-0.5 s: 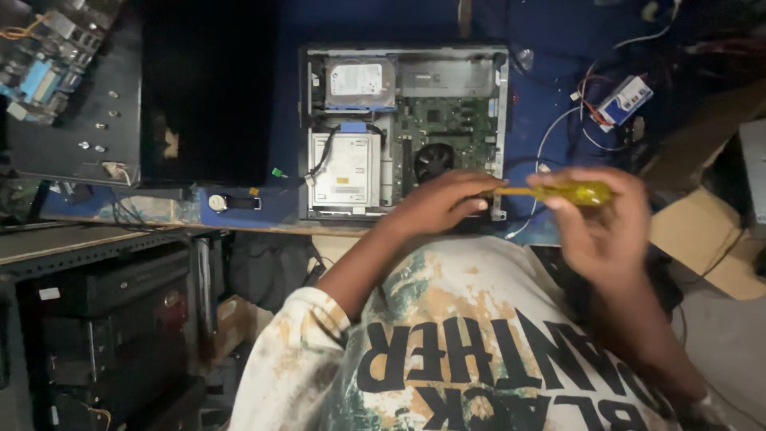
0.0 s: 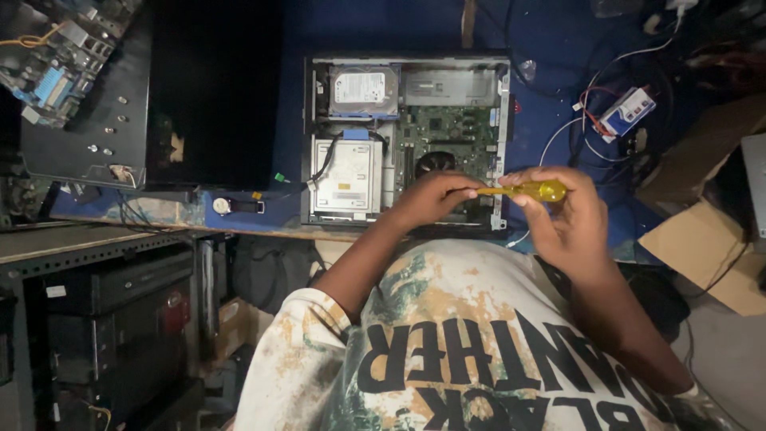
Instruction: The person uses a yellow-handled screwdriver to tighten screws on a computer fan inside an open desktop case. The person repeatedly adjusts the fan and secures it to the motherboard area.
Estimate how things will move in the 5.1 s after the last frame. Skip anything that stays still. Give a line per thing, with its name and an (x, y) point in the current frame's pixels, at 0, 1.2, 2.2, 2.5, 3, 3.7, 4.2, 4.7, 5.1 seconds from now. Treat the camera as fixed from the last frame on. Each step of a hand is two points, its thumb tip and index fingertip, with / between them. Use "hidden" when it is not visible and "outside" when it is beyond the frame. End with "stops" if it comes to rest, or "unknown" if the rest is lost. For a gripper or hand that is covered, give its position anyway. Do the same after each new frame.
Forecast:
yellow-handled screwdriver: (529, 190) hidden hidden hidden hidden (509, 179) (506, 181) (508, 184) (511, 164)
left hand: (475, 196)/(484, 189) (473, 204)/(480, 195) (478, 200)/(483, 190) (471, 209)/(480, 197) (474, 209)/(480, 196) (480, 199)/(487, 180) (488, 196)/(492, 178) (490, 194)/(490, 178) (497, 185)/(498, 169)
right hand: (521, 198)/(534, 176) (487, 186)/(511, 206) (484, 180)/(485, 187) (481, 189)/(487, 203) (505, 172)/(499, 199) (480, 174)/(493, 184) (496, 165)/(509, 161) (501, 168)/(513, 177) (534, 150)/(523, 160)

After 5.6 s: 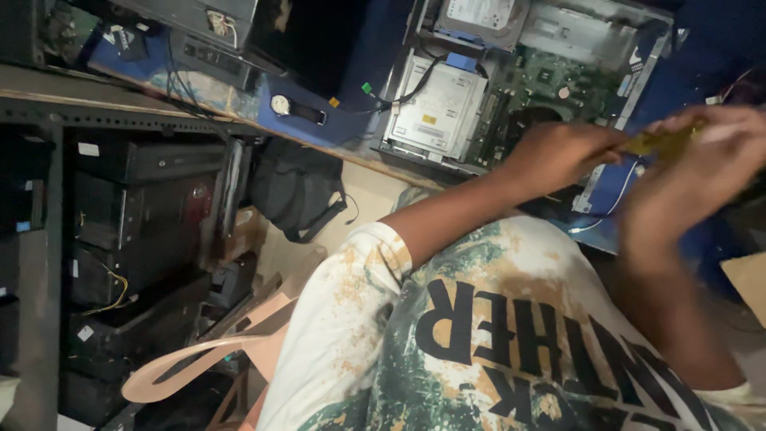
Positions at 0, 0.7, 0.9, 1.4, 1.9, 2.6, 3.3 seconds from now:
yellow-handled screwdriver: (652, 144) (685, 170) (675, 174) (652, 184) (632, 174) (613, 174) (585, 156)
left hand: (618, 163)/(626, 145) (608, 180)/(614, 170) (609, 182)/(610, 173) (598, 190)/(604, 179) (594, 188)/(600, 175) (591, 186)/(611, 177) (564, 171)/(570, 158)
right hand: (720, 134)/(681, 148) (701, 142)/(660, 170) (728, 133)/(672, 177) (703, 150)/(651, 184) (640, 169)/(658, 170) (630, 209)/(645, 178) (585, 176)/(612, 138)

